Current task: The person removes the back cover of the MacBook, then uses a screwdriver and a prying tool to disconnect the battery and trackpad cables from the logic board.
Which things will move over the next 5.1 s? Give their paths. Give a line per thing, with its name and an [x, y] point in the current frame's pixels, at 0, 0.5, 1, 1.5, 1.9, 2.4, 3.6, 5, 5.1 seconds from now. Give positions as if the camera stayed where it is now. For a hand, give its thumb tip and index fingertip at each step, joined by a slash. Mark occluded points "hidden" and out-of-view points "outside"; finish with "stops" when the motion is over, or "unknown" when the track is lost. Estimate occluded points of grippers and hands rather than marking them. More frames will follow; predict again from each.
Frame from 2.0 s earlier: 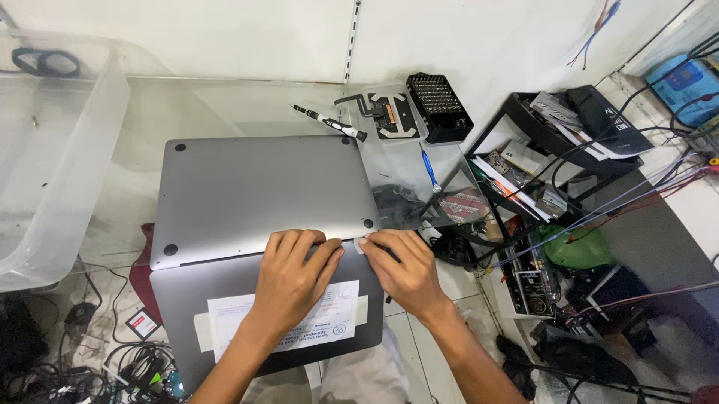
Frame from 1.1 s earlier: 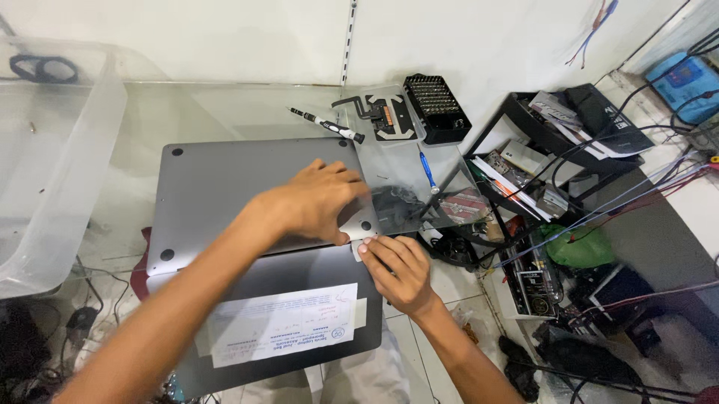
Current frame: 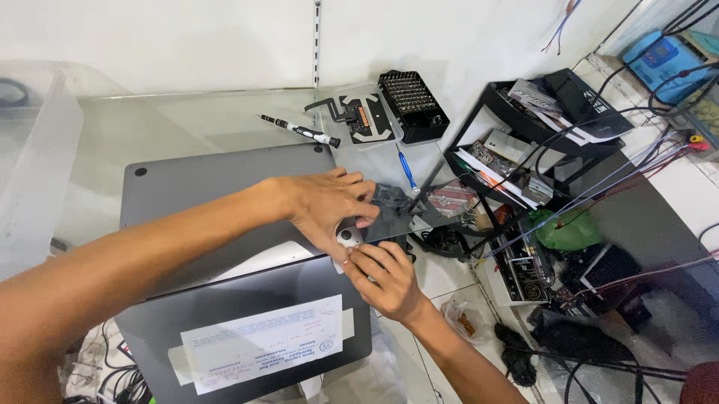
small white prying pick: [339, 264] [337, 262] [372, 230] [367, 226] [359, 221] [357, 221] [337, 172] [324, 145] [323, 145]
left hand: [341, 260]/[353, 228] [376, 224]/[360, 227] [377, 223]/[359, 229] [354, 236]/[342, 222] [318, 257]/[304, 243] [288, 178]/[276, 169] [259, 152]/[263, 149] stops
right hand: [346, 264]/[343, 265] [346, 261]/[339, 263] [369, 236]/[374, 228] [366, 233]/[369, 223] [358, 223]/[362, 219] [355, 219]/[361, 222] [337, 170]/[340, 176] [324, 142]/[326, 147] [324, 143]/[326, 147]

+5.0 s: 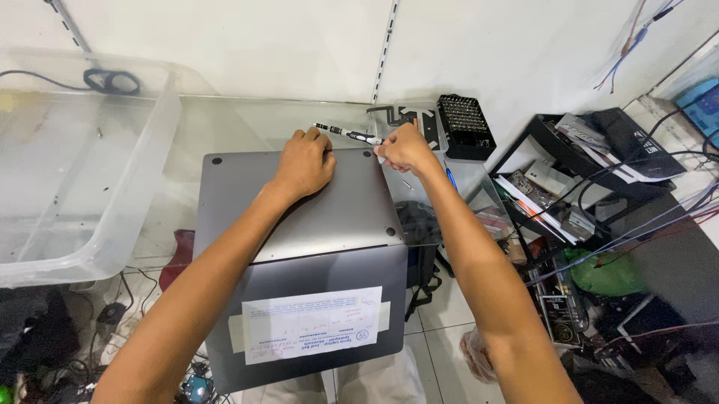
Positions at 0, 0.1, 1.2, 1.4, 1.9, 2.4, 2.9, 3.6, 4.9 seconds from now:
small white prying pick: [380, 155] [379, 155] [481, 124] [475, 126] [471, 126] [422, 216] [354, 254] [325, 261] [253, 269]
black screwdriver bit case: [465, 126] [465, 126] [464, 124] [459, 123] [448, 124] stops
clear case lid holding parts: [416, 123] [416, 123] [416, 123] [412, 126] [402, 119] stops
left hand: [329, 157]/[327, 152] [328, 155]/[326, 151] [339, 158]/[332, 151] [358, 156]/[345, 146] [384, 160]/[370, 143] [296, 265]/[291, 243] [240, 279]/[193, 257] [255, 277]/[205, 253] [224, 278]/[195, 265]
right hand: [379, 152]/[381, 157] [380, 153]/[381, 157] [490, 116]/[487, 123] [484, 115]/[483, 120] [479, 117]/[475, 122] [425, 220]/[424, 216] [356, 258]/[353, 255] [333, 260]/[330, 262] [261, 266]/[261, 269]

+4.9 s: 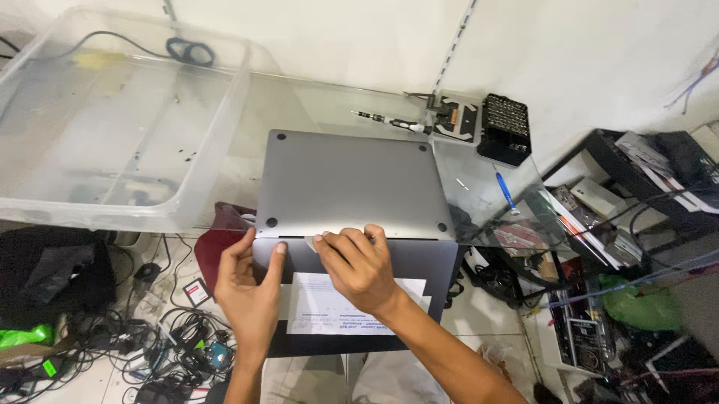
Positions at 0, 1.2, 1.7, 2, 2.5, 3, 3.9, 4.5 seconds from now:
small white prying pick: [311, 241] [280, 246] [279, 245] [278, 247] [276, 244] [240, 197] [306, 195] [311, 224]
left hand: [278, 247]/[253, 231] [256, 257]/[253, 239] [233, 247]/[256, 237] [223, 243]/[255, 236] [237, 248]/[253, 233] [263, 251]/[259, 231] [263, 240]/[255, 230] [269, 237]/[258, 230]
right hand: [319, 240]/[318, 242] [295, 250]/[288, 244] [295, 249]/[287, 244] [290, 246]/[286, 247] [289, 246]/[280, 243] [250, 193]/[241, 189] [304, 233]/[308, 205] [315, 238]/[322, 231]

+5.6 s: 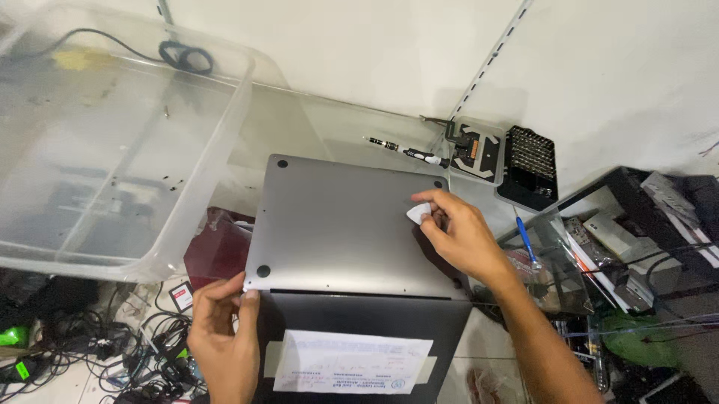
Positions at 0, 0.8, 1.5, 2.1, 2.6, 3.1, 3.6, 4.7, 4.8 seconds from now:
gray MacBook laptop: [359, 281] [358, 279] [355, 288] [349, 290] [355, 292] [354, 293] [349, 295] [356, 304] [357, 305]
small white prying pick: [419, 213] [449, 220] [455, 235] [455, 235] [467, 224] [477, 233] stops
left hand: [249, 293]/[244, 279] [251, 292]/[243, 276] [250, 293]/[243, 274] [246, 295]/[239, 278] [247, 292]/[239, 277] [262, 291]/[236, 274] [273, 290]/[239, 275] [281, 297]/[237, 273] [282, 297]/[245, 272]
right hand: [426, 218]/[411, 202] [452, 218]/[452, 213] [266, 289]/[273, 262] [458, 271]/[455, 259] [468, 224]/[469, 218] [436, 295]/[459, 270] [420, 293]/[427, 281] [383, 293]/[367, 295] [384, 292]/[368, 297]

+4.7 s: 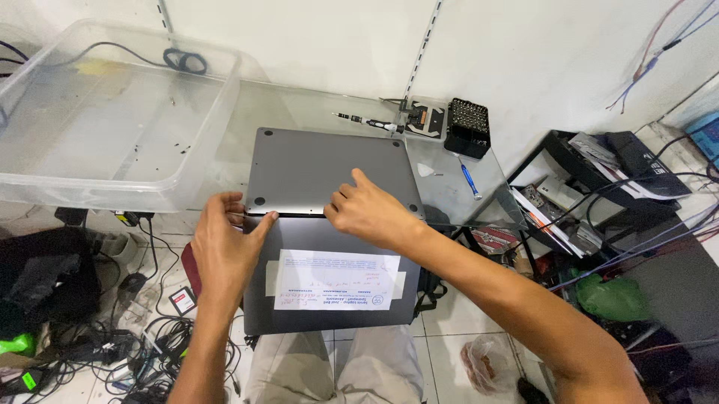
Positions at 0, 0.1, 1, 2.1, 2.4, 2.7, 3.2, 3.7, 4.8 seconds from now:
small white prying pick: [425, 169] [425, 169] [428, 166] [418, 217] [418, 218] [416, 214] [426, 220] [435, 232] [417, 219]
left hand: [275, 215]/[239, 198] [275, 214]/[246, 196] [269, 212]/[254, 210] [270, 211]/[257, 211] [269, 209]/[256, 211] [271, 207]/[258, 210] [270, 211]/[253, 208] [269, 215]/[245, 203] [270, 216]/[247, 204]
right hand: [354, 213]/[342, 214] [355, 212]/[342, 214] [426, 171]/[431, 163] [421, 220]/[418, 219] [424, 224]/[416, 223] [422, 216]/[415, 217] [434, 226]/[430, 221] [439, 235]/[439, 231] [420, 223]/[415, 217]

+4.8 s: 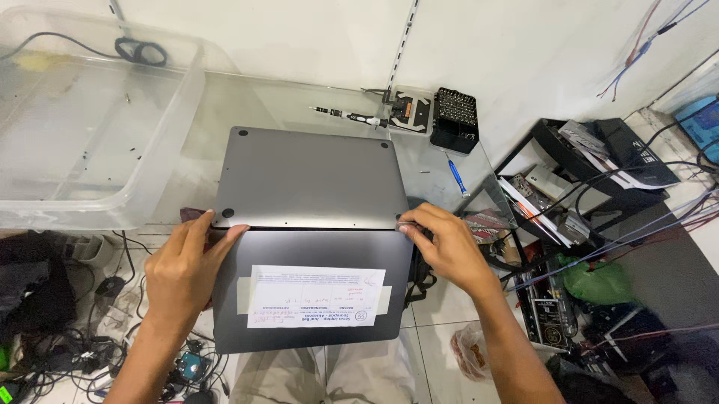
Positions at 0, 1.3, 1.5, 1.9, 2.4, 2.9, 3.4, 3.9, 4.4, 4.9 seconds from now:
small white prying pick: [400, 227] [400, 235] [399, 236] [400, 232] [399, 228] [398, 234] [371, 230] [337, 233] [356, 233] [364, 235]
right hand: [404, 229]/[398, 223] [409, 239]/[398, 234] [408, 239]/[400, 235] [404, 233]/[401, 229] [405, 226]/[400, 224] [407, 237]/[397, 232] [379, 231]/[372, 228] [343, 235]/[336, 232] [372, 237]/[358, 230] [367, 240]/[371, 231]

